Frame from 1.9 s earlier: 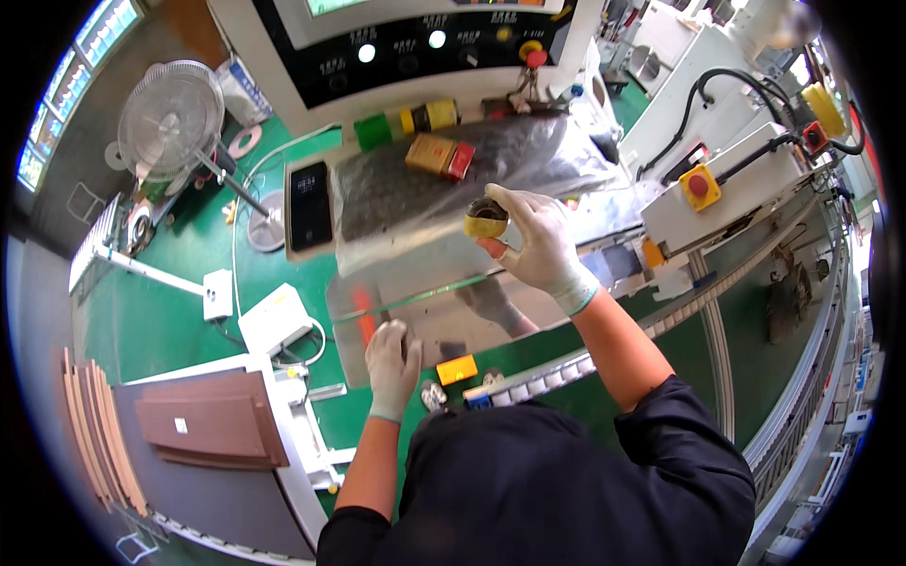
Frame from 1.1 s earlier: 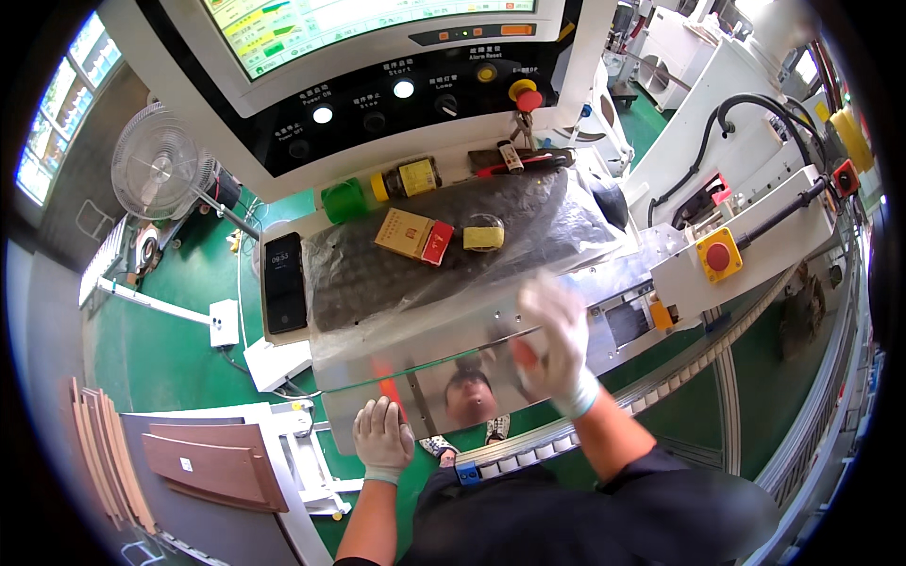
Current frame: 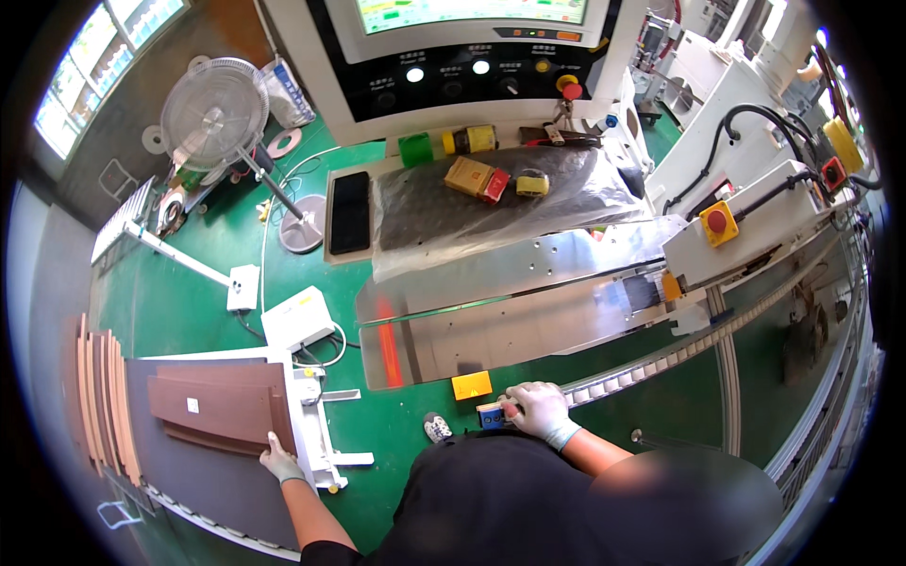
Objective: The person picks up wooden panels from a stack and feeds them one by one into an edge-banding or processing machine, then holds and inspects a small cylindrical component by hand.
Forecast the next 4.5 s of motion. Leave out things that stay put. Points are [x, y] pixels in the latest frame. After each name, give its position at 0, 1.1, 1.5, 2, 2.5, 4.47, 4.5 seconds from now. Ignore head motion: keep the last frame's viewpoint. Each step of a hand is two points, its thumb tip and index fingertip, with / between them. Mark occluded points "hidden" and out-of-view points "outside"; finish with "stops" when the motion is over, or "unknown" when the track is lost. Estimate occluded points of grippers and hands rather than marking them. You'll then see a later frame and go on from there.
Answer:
long brown wooden panel with white label: [208, 406] [355, 426] [361, 435] [442, 383] [501, 337] [669, 290] [673, 286]
left hand: [267, 432]/[273, 446] [305, 433]/[321, 419] [322, 421]/[337, 405] [401, 404]/[417, 405] [400, 402]/[386, 361] [496, 379]/[497, 332] [503, 377]/[506, 331]
right hand: [506, 407]/[513, 396] [384, 414]/[389, 382] [514, 383]/[526, 353] [598, 359]/[583, 351] [532, 367]/[523, 366] [640, 322]/[631, 339] [644, 320]/[636, 337]

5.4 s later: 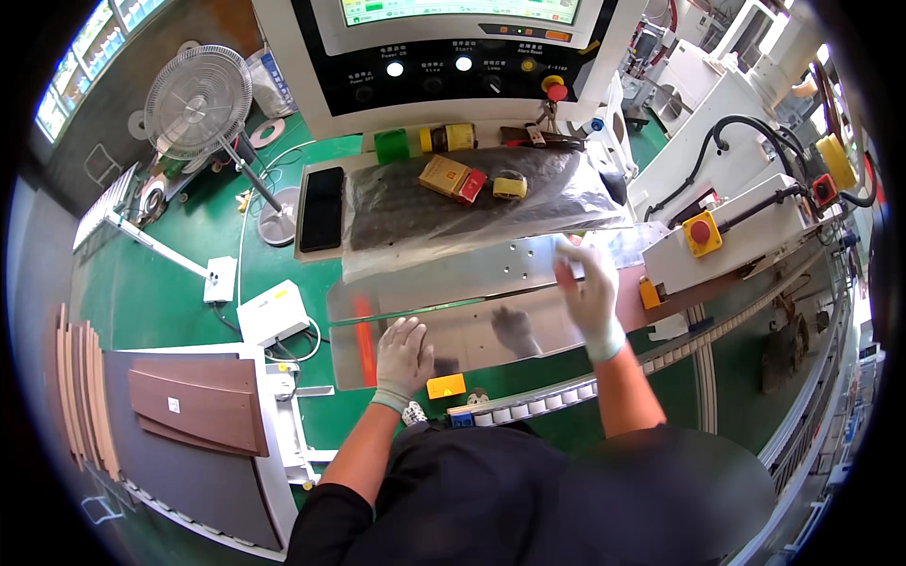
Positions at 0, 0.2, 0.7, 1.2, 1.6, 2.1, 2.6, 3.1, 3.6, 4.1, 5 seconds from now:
small yellow and black tape measure: [510, 185] [510, 185] [498, 271] [451, 393] [449, 392] [453, 380] [445, 323] [394, 368] [413, 367] [416, 361] [325, 213]
left hand: [435, 349]/[426, 326] [439, 347]/[430, 325] [428, 343]/[434, 332] [432, 366]/[466, 369] [425, 370]/[468, 377] [410, 360]/[453, 362] [383, 357]/[381, 345] [370, 363]/[417, 346] [385, 355]/[437, 351] [408, 367]/[418, 354] [314, 215]/[310, 207]
right hand: [554, 269]/[558, 253] [522, 202]/[531, 162] [497, 276]/[507, 243] [458, 407]/[453, 372] [447, 414]/[449, 367] [453, 399]/[457, 353] [449, 346]/[448, 289] [415, 385]/[393, 335] [425, 387]/[414, 333] [428, 380]/[415, 330] [486, 397]/[495, 364]

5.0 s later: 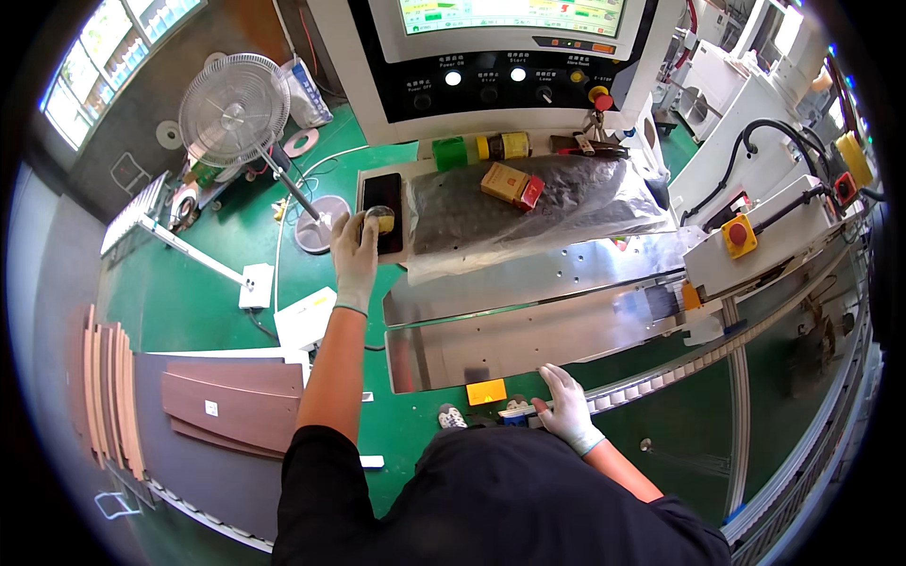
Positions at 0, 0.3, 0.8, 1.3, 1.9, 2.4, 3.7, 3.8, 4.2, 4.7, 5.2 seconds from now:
small yellow and black tape measure: [379, 219] [380, 221] [380, 221] [382, 215] [368, 377] [409, 370] [426, 389] [428, 390] [425, 378] [422, 380] [449, 403]
left hand: [367, 221]/[360, 214] [324, 297]/[321, 286] [289, 439]/[273, 445] unknown
right hand: [535, 400]/[545, 367] [539, 398]/[545, 370] [545, 395]/[547, 369] [387, 228]/[374, 190] [381, 394]/[315, 346] [418, 397]/[380, 334] [446, 413]/[404, 348] [450, 413]/[406, 349] [438, 406]/[403, 335] [436, 403]/[401, 351] [458, 429]/[434, 379]

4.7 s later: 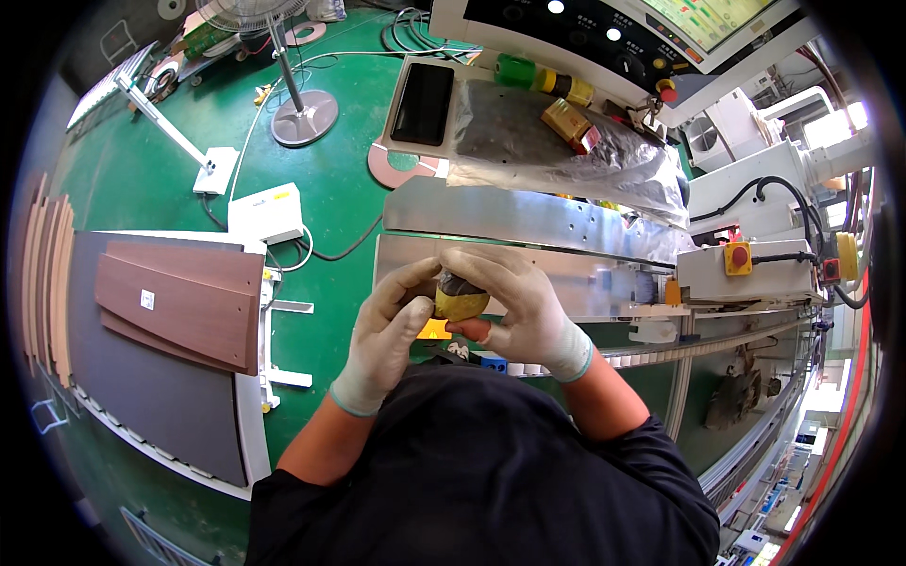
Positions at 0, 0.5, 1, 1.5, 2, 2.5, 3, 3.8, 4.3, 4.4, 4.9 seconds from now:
small yellow and black tape measure: [460, 296] [464, 331] [469, 325] [471, 310] [403, 125] [414, 93] [409, 97] [429, 100] stops
left hand: [423, 300]/[440, 266] [440, 326]/[460, 322] [440, 306]/[469, 305] [464, 317]/[471, 310] [393, 135]/[390, 133] [395, 90]/[394, 93] [382, 96]/[383, 97] [322, 146]/[316, 135] [211, 345]/[211, 357] [216, 351]/[224, 361] [236, 343]/[249, 354]
right hand: [460, 327]/[449, 255] [465, 362]/[454, 299] [470, 358]/[468, 282] [475, 338]/[480, 268] [508, 353]/[519, 321] [500, 348]/[515, 320] [501, 348]/[516, 320] [501, 347]/[515, 320] [511, 347]/[520, 324] [512, 342]/[516, 321] [375, 355]/[367, 346]

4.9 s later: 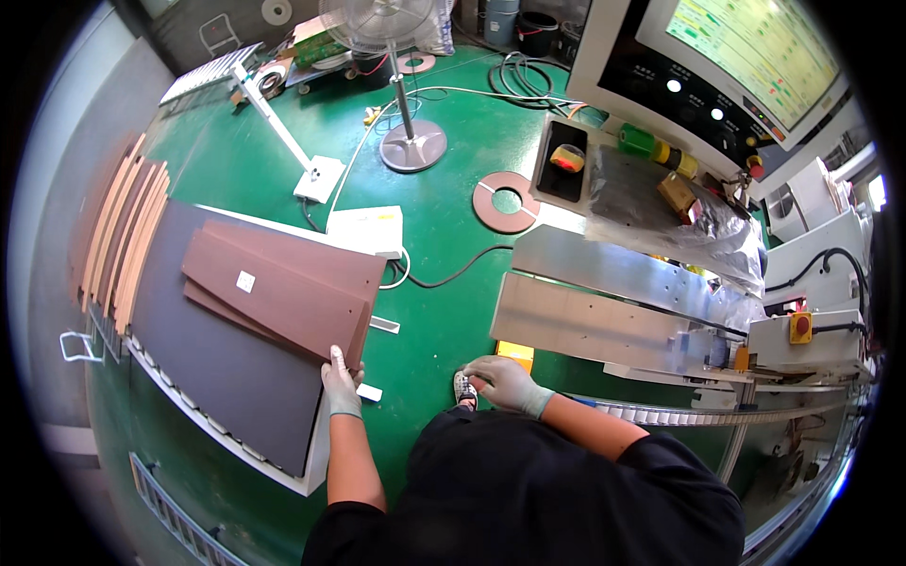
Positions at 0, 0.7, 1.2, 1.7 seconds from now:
long brown wooden panel with white label: [260, 286] [320, 335] [546, 338] [605, 329]
left hand: [334, 344]/[342, 357] [383, 375]/[405, 363] [366, 295]/[385, 290] [395, 310]/[386, 286]
right hand: [475, 381]/[468, 372] [452, 379]/[446, 370] [649, 374]/[643, 375] [596, 355]/[584, 355]

